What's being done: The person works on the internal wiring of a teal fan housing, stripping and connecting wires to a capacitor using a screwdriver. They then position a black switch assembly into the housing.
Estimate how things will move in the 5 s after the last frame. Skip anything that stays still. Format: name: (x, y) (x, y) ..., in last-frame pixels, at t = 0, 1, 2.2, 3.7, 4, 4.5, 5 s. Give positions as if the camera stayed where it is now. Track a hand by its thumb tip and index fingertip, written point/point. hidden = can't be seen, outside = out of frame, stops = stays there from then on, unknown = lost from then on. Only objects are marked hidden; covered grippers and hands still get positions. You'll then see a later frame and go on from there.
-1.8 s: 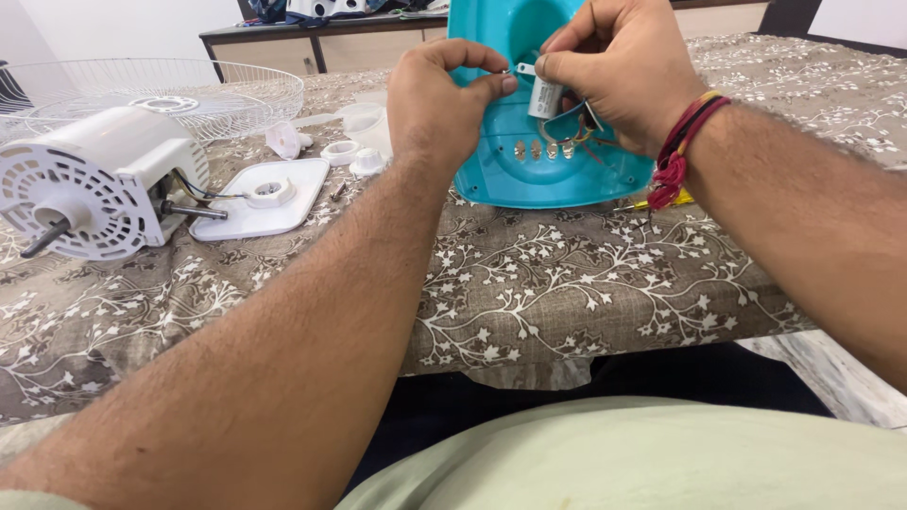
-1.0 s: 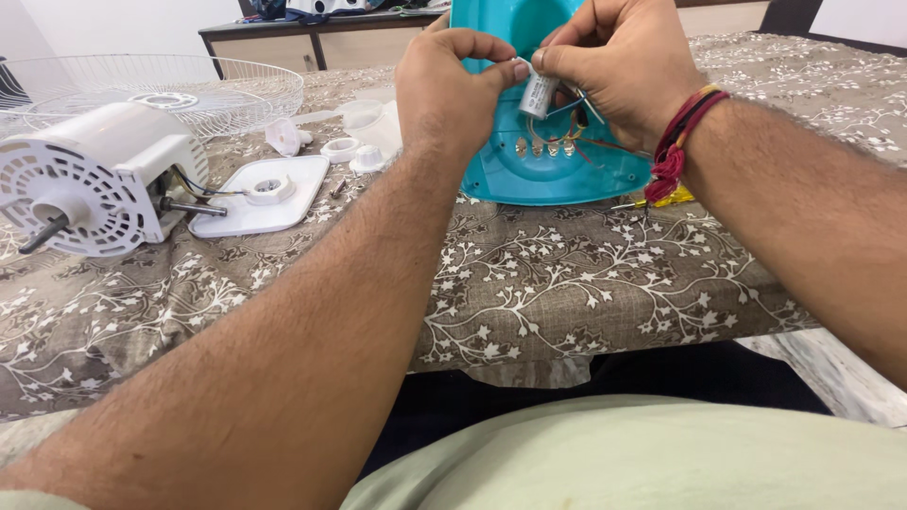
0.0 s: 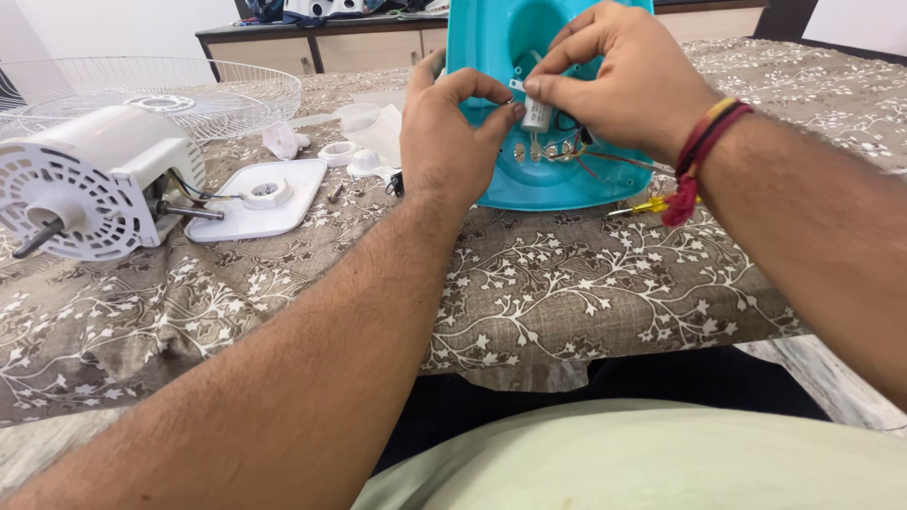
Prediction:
teal fan housing: (550, 102) (537, 84) (544, 84) (542, 61) (550, 62) (559, 52) (551, 76)
white cylindrical capacitor: (539, 111) (547, 146) hidden (523, 156) (523, 156) (523, 156) (596, 122)
yellow screwdriver: (652, 205) (652, 205) (707, 49) (598, 85) (603, 92) outside (652, 113)
left hand: (517, 115)/(502, 100) (538, 131)/(542, 119) (531, 118)/(525, 113) (494, 98)/(504, 61) (452, 60)/(423, 54) (484, 119)/(497, 127) (435, 79)/(384, 24)
right hand: (536, 93)/(538, 82) (562, 143)/(550, 102) outside/(713, 7) (553, 89)/(558, 84) (562, 95)/(564, 90) outside (613, 144)/(612, 149)

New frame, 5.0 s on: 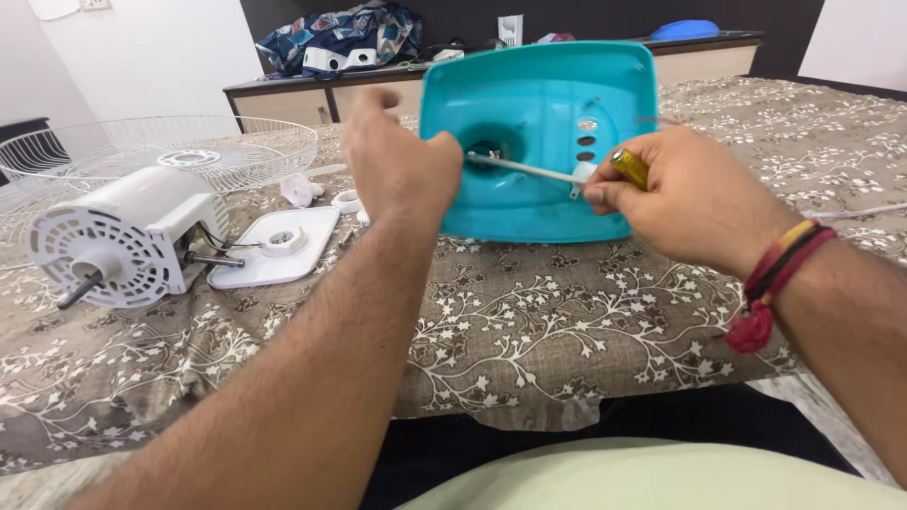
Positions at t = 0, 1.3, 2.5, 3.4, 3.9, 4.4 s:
white cylindrical capacitor: (584, 174) (560, 149) (543, 155) (538, 156) (546, 159) (540, 154)
yellow screwdriver: (632, 169) (616, 152) (584, 177) (597, 172) (594, 183) (587, 164)
left hand: (436, 140)/(390, 95) (518, 190)/(530, 150) (529, 188)/(519, 183) stops
right hand: (600, 195)/(600, 198) (578, 171)/(567, 168) (546, 186)/(542, 178) (554, 179)/(550, 166) (551, 201)/(559, 197) (549, 183)/(553, 172)

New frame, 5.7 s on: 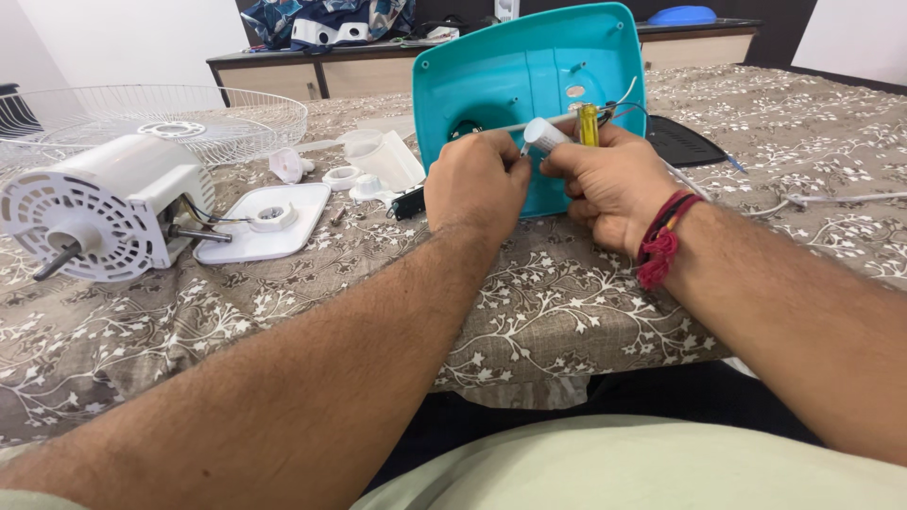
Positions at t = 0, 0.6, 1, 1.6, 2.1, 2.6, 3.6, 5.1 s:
white cylindrical capacitor: (546, 137) (534, 125) (521, 126) stops
yellow screwdriver: (588, 129) (567, 115) (592, 124) (575, 132) (570, 132) (570, 132) (564, 131) (550, 132)
left hand: (525, 164)/(514, 166) (538, 136)/(523, 100) (517, 129)/(495, 117) (519, 122)/(506, 121) (511, 121)/(500, 123) (515, 126)/(503, 125) (519, 127)/(506, 118) (520, 126)/(522, 126)
right hand: (546, 162)/(556, 135) (545, 137)/(534, 114) (553, 144)/(563, 139) (538, 154)/(552, 144) (535, 155)/(547, 146) (533, 156)/(549, 141) (530, 147)/(538, 145) (532, 148)/(545, 147)

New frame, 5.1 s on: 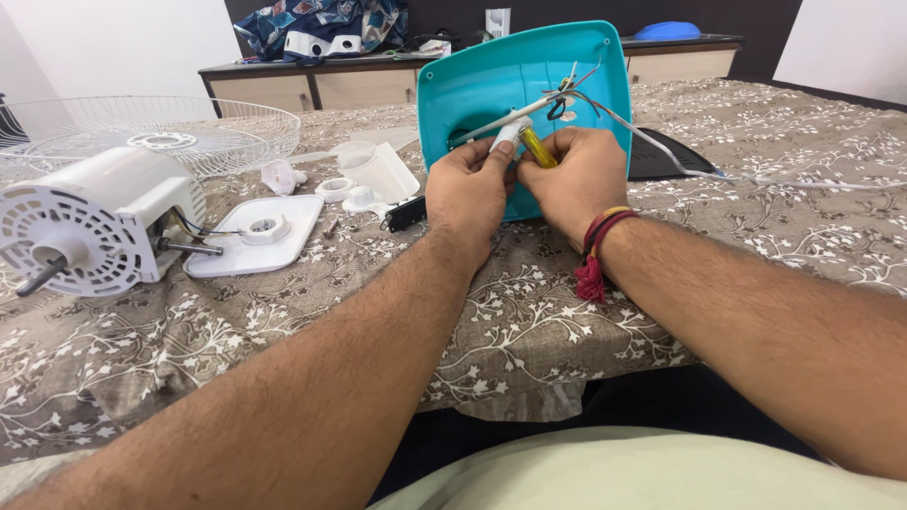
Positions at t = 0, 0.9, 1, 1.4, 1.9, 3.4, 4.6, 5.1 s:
yellow screwdriver: (539, 149) (545, 144) (545, 145) (545, 147) (545, 149) (558, 138) (549, 140) (595, 128)
right hand: (521, 165)/(534, 164) (527, 164)/(534, 156) (527, 165)/(536, 156) (524, 163)/(535, 159) (522, 161)/(537, 165) (527, 159)/(530, 158) (523, 153)/(527, 158) (577, 117)/(574, 131)

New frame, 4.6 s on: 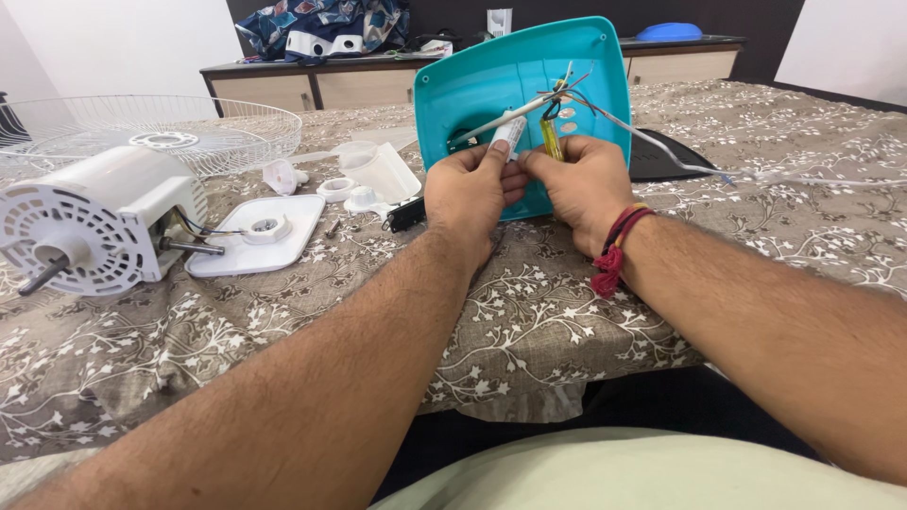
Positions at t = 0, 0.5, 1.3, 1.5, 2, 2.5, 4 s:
yellow screwdriver: (551, 140) (597, 128) (579, 170) (580, 172) (577, 166) (566, 162) (564, 150)
right hand: (525, 153)/(529, 158) (579, 117)/(577, 132) (554, 170)/(574, 167) (554, 170)/(573, 167) (551, 154)/(567, 158) (551, 163)/(569, 152) (564, 155)/(575, 143)

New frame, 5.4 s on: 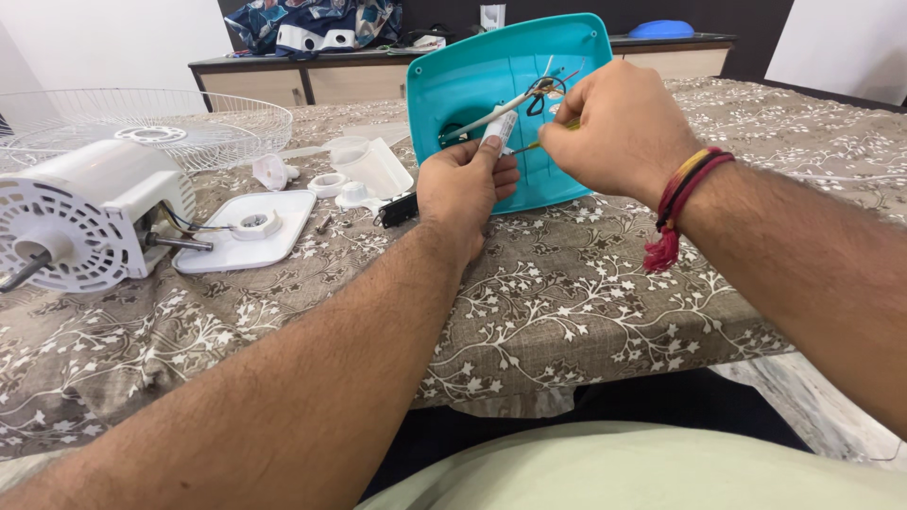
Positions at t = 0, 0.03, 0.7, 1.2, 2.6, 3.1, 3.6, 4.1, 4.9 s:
yellow screwdriver: (563, 130) (563, 129) (567, 132) (560, 133) (551, 143) (543, 140) (581, 151) (572, 151) (564, 146)
right hand: (555, 135)/(568, 132) (554, 134)/(569, 130) (560, 138)/(565, 130) (555, 132)/(568, 125) (563, 126)/(562, 127) (551, 135)/(570, 144) (565, 155)/(575, 149) (552, 152)/(566, 148) (553, 148)/(559, 146)

